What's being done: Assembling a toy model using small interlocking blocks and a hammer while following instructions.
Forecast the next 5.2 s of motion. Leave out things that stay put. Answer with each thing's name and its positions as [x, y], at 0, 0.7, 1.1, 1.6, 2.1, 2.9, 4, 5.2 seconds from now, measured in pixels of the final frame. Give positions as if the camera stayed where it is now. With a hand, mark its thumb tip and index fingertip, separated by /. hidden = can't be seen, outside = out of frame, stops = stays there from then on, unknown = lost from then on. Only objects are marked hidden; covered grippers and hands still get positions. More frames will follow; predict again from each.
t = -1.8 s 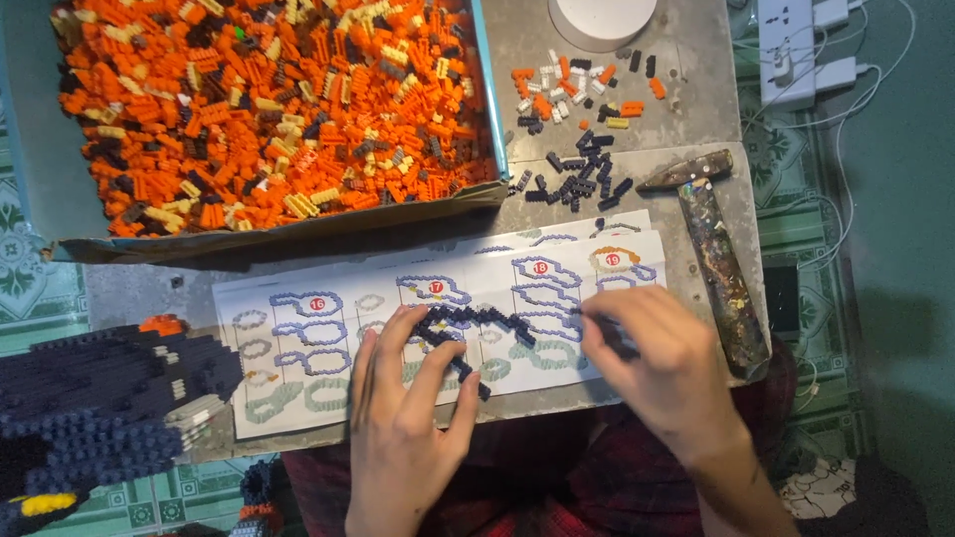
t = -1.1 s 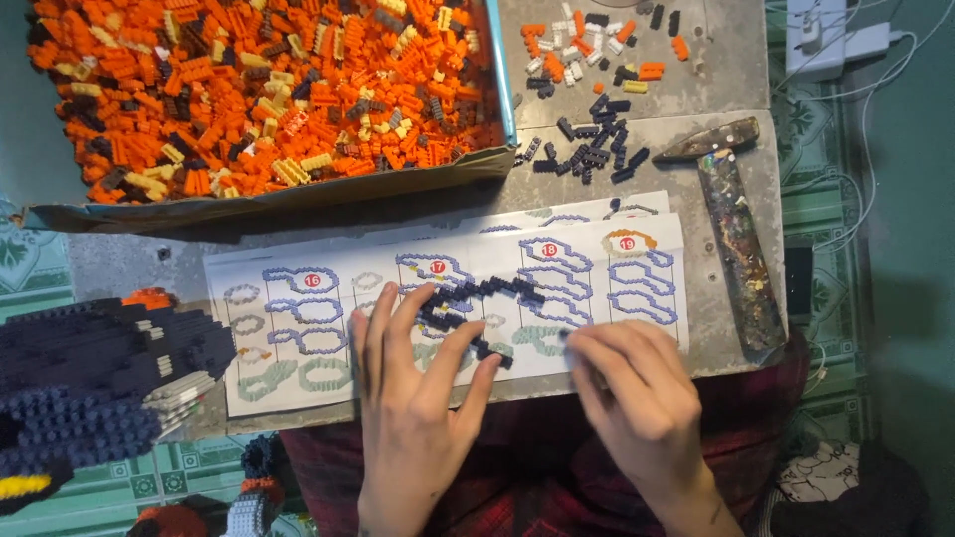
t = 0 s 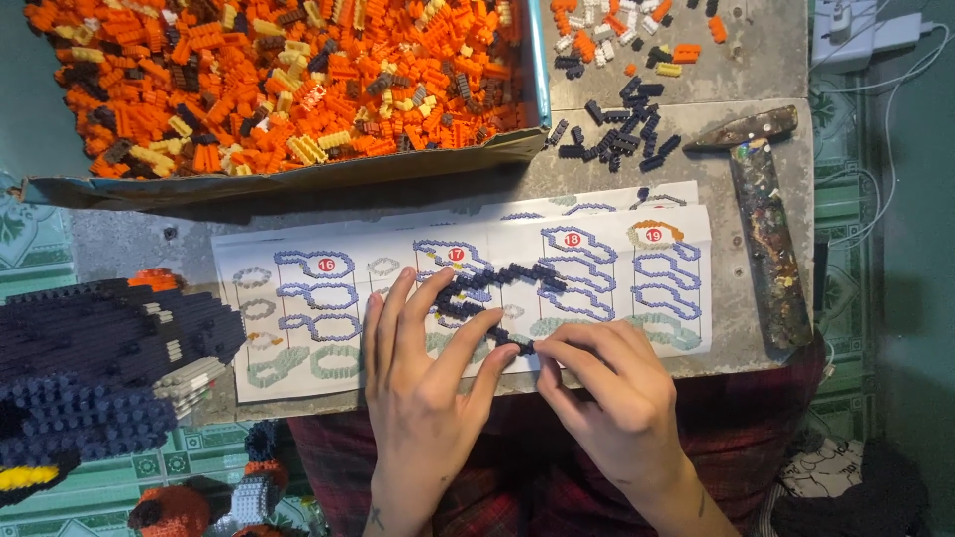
small navy block: hidden hidden hidden hidden hidden [586, 342] [549, 345] hidden
left hand: [511, 343]/[497, 315] [509, 344]/[495, 315] [511, 348]/[497, 318] [513, 350]/[500, 319] [514, 367]/[513, 343] [533, 345]/[529, 336] [530, 345]/[528, 338] [520, 351]/[520, 343]
right hand: [544, 348]/[542, 346] [543, 350]/[545, 357] [541, 358]/[539, 358] [581, 398]/[568, 380] [673, 240]/[679, 220] [588, 354]/[589, 349] [558, 351]/[563, 352] [601, 176]/[615, 162]

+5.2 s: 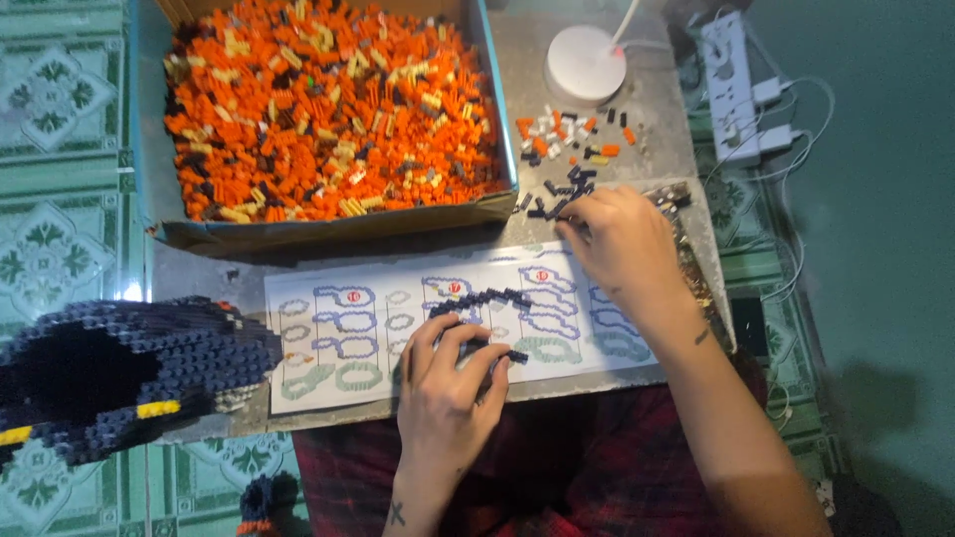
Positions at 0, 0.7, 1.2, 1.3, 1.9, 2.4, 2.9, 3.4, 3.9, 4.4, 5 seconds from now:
small navy block: hidden hidden [563, 199] [560, 199] [586, 241] [582, 342] [557, 347] [533, 346] [520, 347] [517, 347] [529, 351]
right hand: [556, 230]/[565, 221] [579, 229]/[574, 218] [580, 213]/[564, 191] [566, 204]/[564, 198] [584, 251]/[591, 248] [586, 357]/[589, 345] [558, 359]/[562, 349] [540, 355]/[541, 348] [531, 353]/[528, 343] [532, 360]/[527, 346] [573, 362]/[565, 331]

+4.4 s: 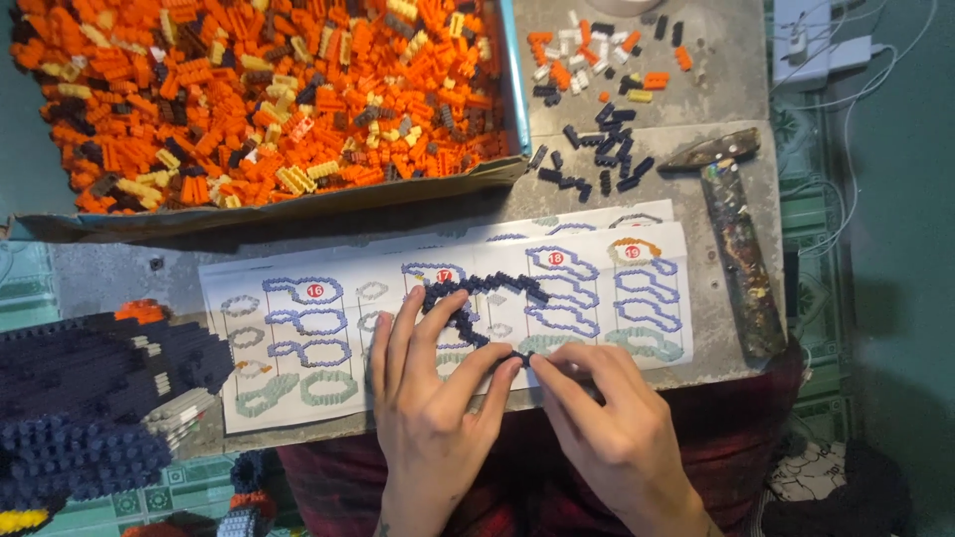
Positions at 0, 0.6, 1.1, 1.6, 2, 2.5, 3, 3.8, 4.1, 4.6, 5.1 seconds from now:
small navy block: hidden hidden hidden hidden [604, 158] [576, 336] [547, 356] [543, 355] [557, 361] hidden hidden
left hand: [514, 357]/[507, 351] [515, 361]/[507, 356] [527, 363]/[506, 359] [526, 365]/[510, 357] [529, 361]/[511, 357] [531, 358]/[513, 351] [529, 357]/[519, 347] [526, 355]/[520, 346] [528, 360]/[522, 350] [494, 353]/[505, 331] [507, 363]/[502, 346]
right hand: [545, 375]/[540, 360] [595, 375]/[588, 339] [642, 309]/[641, 288] [611, 162]/[608, 151] [618, 159]/[622, 155] [589, 346]/[588, 339] [559, 364]/[558, 355] [562, 367]/[555, 359] [609, 370]/[595, 351] [595, 375]/[591, 365] [588, 378]/[587, 360]

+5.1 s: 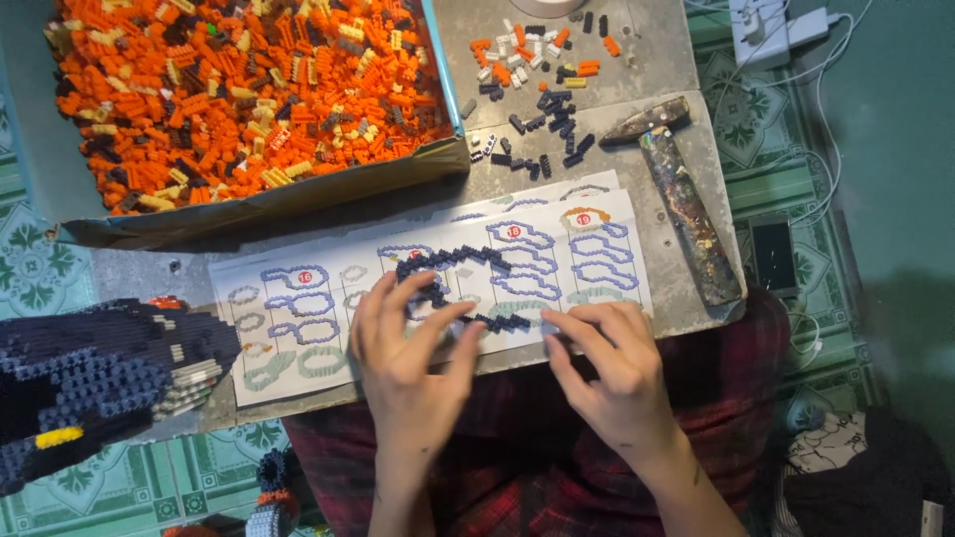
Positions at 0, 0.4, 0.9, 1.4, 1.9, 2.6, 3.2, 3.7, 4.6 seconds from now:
small navy block: hidden hidden hidden [536, 119] [554, 298] [522, 310] [517, 303] stops
left hand: [476, 326]/[469, 310] [482, 329]/[473, 318] [493, 332]/[494, 316] [487, 330]/[490, 315] [491, 326]/[494, 311] stops
right hand: [551, 333]/[546, 315] [565, 332]/[559, 316] [575, 194]/[566, 166] [544, 131]/[536, 105] [568, 320]/[559, 300] [534, 325]/[530, 312] [525, 318]/[525, 313] [530, 318]/[529, 312] [533, 331]/[524, 320]

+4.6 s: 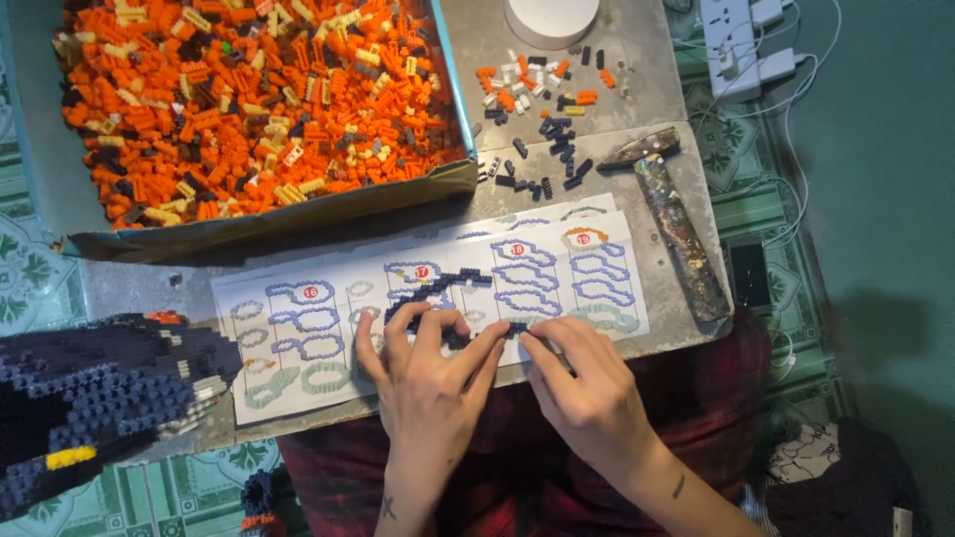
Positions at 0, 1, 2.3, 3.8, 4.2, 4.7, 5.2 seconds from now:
curved chain of navy blocks: [439, 286] [431, 279] [422, 277] stops
small navy block: hidden hidden [532, 332] [512, 333] stops
right hand: [535, 348]/[528, 338] [602, 278]/[593, 264] [536, 344]/[539, 329] [522, 340]/[525, 336] [524, 343]/[526, 341] [532, 352]/[534, 353] [519, 347]/[520, 340]

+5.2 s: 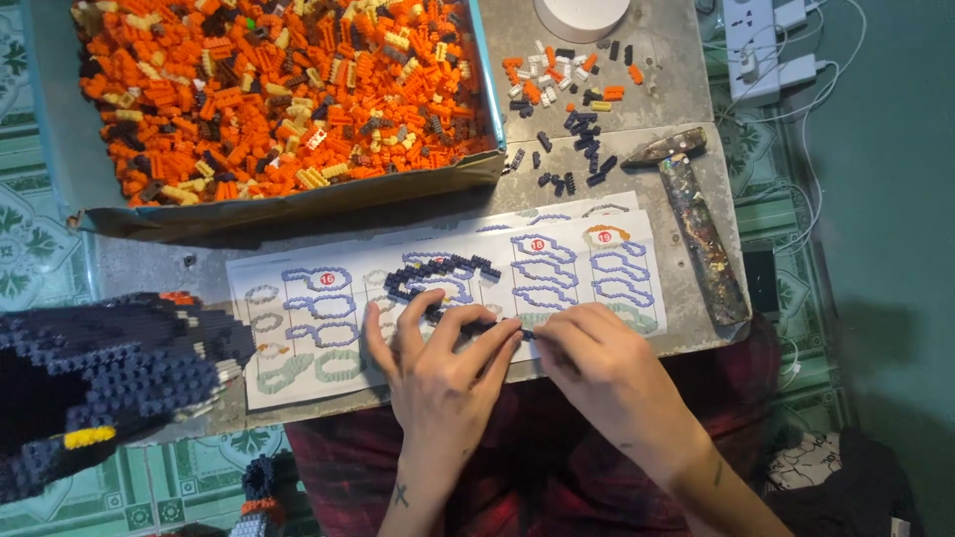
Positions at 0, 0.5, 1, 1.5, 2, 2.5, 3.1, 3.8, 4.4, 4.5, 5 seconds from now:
paint-spattered hammer: [698, 225] [698, 225] [698, 225] [722, 236] [608, 395] [689, 318] [733, 249] [720, 176] stops
small navy block: hidden hidden hidden hidden hidden hidden hidden hidden [590, 210] [614, 246] [641, 318]
left hand: [515, 336]/[514, 325] [517, 337]/[514, 325] [515, 337]/[510, 326] [512, 338]/[502, 328] [501, 334]/[500, 328] [498, 336]/[497, 328] [492, 340]/[497, 334] [495, 341]/[498, 327] [493, 336]/[494, 326] [495, 336]/[496, 327] [477, 333]/[483, 319]
right hand: [536, 344]/[538, 337] [541, 348]/[546, 359] [652, 307]/[656, 282] [730, 285]/[739, 207] [627, 429]/[605, 389] [703, 365]/[703, 312] [729, 307]/[709, 230] [613, 225]/[617, 194] [596, 222]/[590, 210] [615, 267]/[610, 236] [640, 336]/[646, 326]

